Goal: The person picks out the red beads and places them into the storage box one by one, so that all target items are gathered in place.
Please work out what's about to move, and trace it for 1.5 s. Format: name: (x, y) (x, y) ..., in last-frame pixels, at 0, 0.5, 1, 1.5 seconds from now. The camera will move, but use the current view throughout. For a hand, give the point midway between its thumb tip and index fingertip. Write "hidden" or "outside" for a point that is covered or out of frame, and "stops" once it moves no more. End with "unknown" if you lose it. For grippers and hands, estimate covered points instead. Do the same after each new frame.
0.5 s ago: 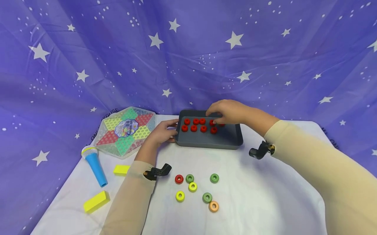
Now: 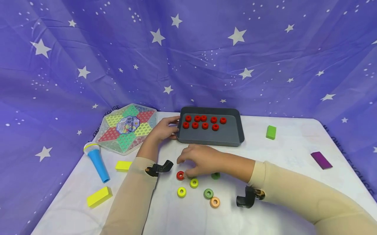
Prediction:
red ring bead: (180, 176) (182, 172) (209, 131) (225, 121)
right hand: (182, 171) (182, 175) (209, 134) (227, 123)

